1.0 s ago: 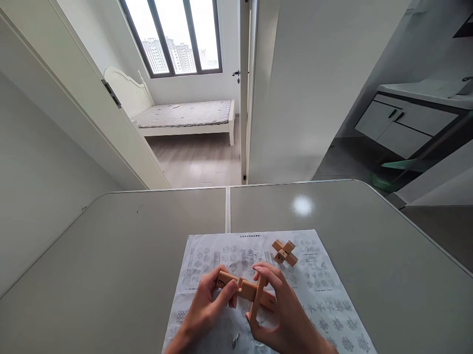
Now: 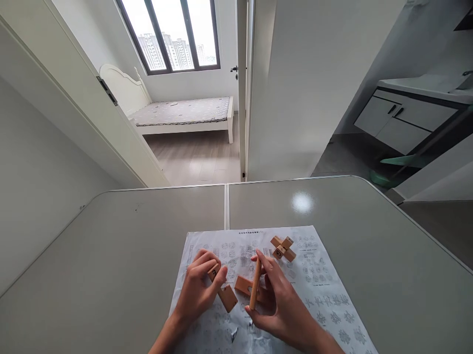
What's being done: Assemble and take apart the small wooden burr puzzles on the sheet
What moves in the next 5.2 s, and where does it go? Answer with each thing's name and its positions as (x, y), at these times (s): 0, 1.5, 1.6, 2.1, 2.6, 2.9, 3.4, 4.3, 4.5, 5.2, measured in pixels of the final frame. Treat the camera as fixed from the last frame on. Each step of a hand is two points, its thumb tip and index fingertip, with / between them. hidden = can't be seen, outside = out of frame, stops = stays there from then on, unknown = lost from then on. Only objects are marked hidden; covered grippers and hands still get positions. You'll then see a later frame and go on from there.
reddish notched wooden puzzle piece: (222, 289) (243, 309) (243, 314) (228, 298) (182, 256) (178, 256) (177, 261) (168, 274) stops
reddish wooden piece with oval slot: (255, 283) (271, 308) (265, 307) (246, 293) (194, 248) (191, 247) (190, 250) (183, 255) stops
reddish notched wooden puzzle piece: (252, 291) (262, 321) (263, 325) (242, 311) (187, 258) (183, 256) (181, 259) (177, 264) stops
pale notched wooden puzzle bar: (283, 248) (283, 248) (283, 248) (283, 248) (283, 248) (283, 248) (278, 248) (218, 284) (220, 294) (222, 294)
pale C-shaped wooden puzzle piece: (283, 248) (283, 248) (283, 248) (283, 248) (283, 248) (283, 248) (276, 246) (211, 285) (210, 291) (213, 290)
pale C-shaped wooden puzzle piece: (283, 248) (283, 248) (283, 248) (283, 248) (283, 248) (283, 248) (279, 247) (216, 296) (215, 305) (216, 304)
left hand: (224, 267)/(218, 285) (262, 327)/(262, 276) (263, 336)/(264, 276) (246, 311)/(248, 271) (203, 253)/(193, 236) (199, 251)/(189, 236) (192, 253)/(186, 241) (210, 330)/(216, 272) (211, 340)/(215, 281) (218, 339)/(214, 284)
right hand: (252, 307)/(255, 251) (281, 331)/(251, 287) (279, 328)/(249, 284) (283, 326)/(263, 294) (280, 317)/(270, 316) (277, 308)/(273, 281) (270, 275)/(273, 249) (210, 306)/(218, 298) (206, 327)/(209, 321) (205, 325)/(219, 334)

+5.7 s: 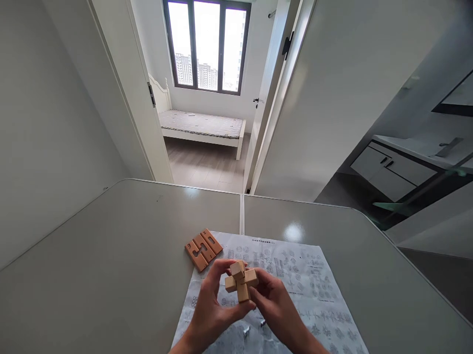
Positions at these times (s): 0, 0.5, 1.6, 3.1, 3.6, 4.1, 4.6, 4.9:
pale notched wooden puzzle bar: (247, 278) (249, 281) (257, 283) (250, 272) (252, 277) (261, 283) (265, 277) (265, 277)
pale C-shaped wooden puzzle piece: (239, 272) (239, 275) (245, 278) (236, 267) (232, 259) (239, 264) (249, 279) (260, 293)
pale C-shaped wooden puzzle piece: (242, 289) (245, 290) (253, 297) (243, 281) (233, 270) (240, 274) (249, 289) (258, 298)
left hand: (252, 303)/(239, 269) (246, 306)/(241, 269) (246, 283)/(250, 275) (245, 297)/(239, 258) (238, 287)/(231, 251) (241, 292)/(237, 254) (246, 309)/(248, 267) (256, 320)/(258, 275)
right hand: (243, 285)/(238, 285) (260, 270)/(234, 270) (264, 273)/(243, 285) (260, 271)/(244, 278) (259, 267)/(252, 269) (255, 284)/(254, 263) (260, 284)/(254, 304) (272, 301)/(263, 310)

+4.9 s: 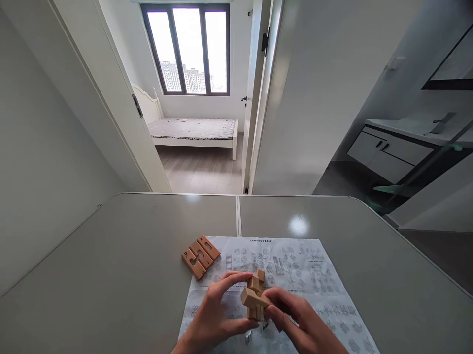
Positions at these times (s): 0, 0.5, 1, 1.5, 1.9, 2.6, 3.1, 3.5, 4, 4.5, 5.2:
pale notched wooden puzzle bar: (261, 277) (261, 277) (261, 277) (254, 290) (200, 299) (184, 281) stops
pale C-shaped wooden puzzle piece: (255, 299) (282, 283) (269, 285) (258, 287) (204, 292) (190, 275) stops
pale C-shaped wooden puzzle piece: (253, 305) (251, 291) (243, 282) (243, 288) (191, 302) (177, 287) stops
left hand: (255, 327)/(254, 279) (247, 308)/(249, 273) (238, 299)/(244, 268) (257, 312)/(261, 279) (214, 302)/(202, 279) (198, 280)/(182, 271) (215, 295)/(208, 281) (257, 299)/(258, 304) (250, 297)/(250, 310) (251, 292)/(252, 311) (250, 293)/(254, 312)
right hand: (267, 307)/(261, 316) (284, 294)/(287, 298) (271, 295)/(275, 300) (268, 290)/(262, 297) (273, 289)/(269, 301) (273, 290)/(270, 301) (273, 288)/(268, 300) (271, 289)/(267, 301) (269, 289)/(265, 299) stops

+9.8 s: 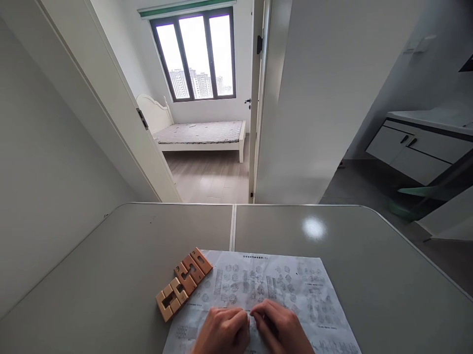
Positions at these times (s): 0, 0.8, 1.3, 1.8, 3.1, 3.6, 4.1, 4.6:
reddish notched wooden puzzle piece: (186, 278) (186, 278) (186, 275) (202, 275) hidden hidden (248, 289) (244, 289)
reddish wooden piece with oval slot: (202, 261) (202, 261) (205, 258) (223, 260) (240, 266) (261, 281) (274, 294) (273, 296)
reddish notched wooden puzzle piece: (194, 269) (194, 269) (195, 266) (209, 264) hidden hidden (269, 322) (269, 322)
left hand: (239, 317)/(240, 340) (230, 292)/(218, 261) (234, 291)/(222, 263) (243, 299)/(238, 269) (239, 280)/(244, 258) (257, 299)/(267, 271) (249, 296)/(253, 277) (242, 299)/(235, 298)
right hand: (255, 315)/(252, 324) (256, 318)/(253, 327) (256, 318)/(253, 327) (256, 318)/(253, 328) (258, 317)/(253, 325) (261, 315)/(257, 324) (273, 301)/(275, 281) (267, 306)/(274, 276)

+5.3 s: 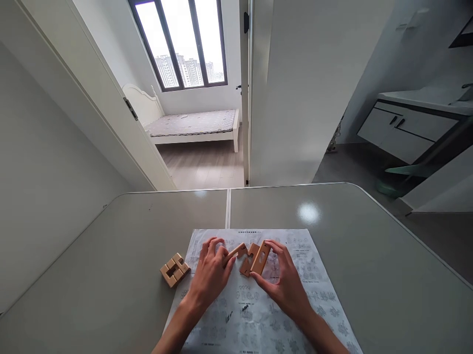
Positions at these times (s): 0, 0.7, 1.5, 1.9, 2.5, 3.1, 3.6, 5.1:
reddish notched wooden puzzle piece: (235, 253) (237, 254) (241, 260) (241, 263) (243, 262) (240, 266) (245, 266) (261, 276)
reddish wooden piece with oval slot: (260, 259) (262, 258) (256, 261) (258, 264) (257, 266) (256, 273) (261, 267) (252, 279)
left hand: (232, 257)/(229, 261) (230, 247)/(229, 259) (235, 251)/(230, 266) (235, 255)/(228, 268) (235, 254)/(229, 268) (232, 256)/(228, 272) (238, 257)/(232, 271) (251, 264)/(260, 273)
right hand: (256, 270)/(265, 243) (257, 268)/(266, 244) (254, 282)/(259, 249) (256, 285)/(256, 249) (255, 290)/(260, 245) (255, 297)/(254, 250) (257, 296)/(260, 246) (250, 312)/(250, 255)

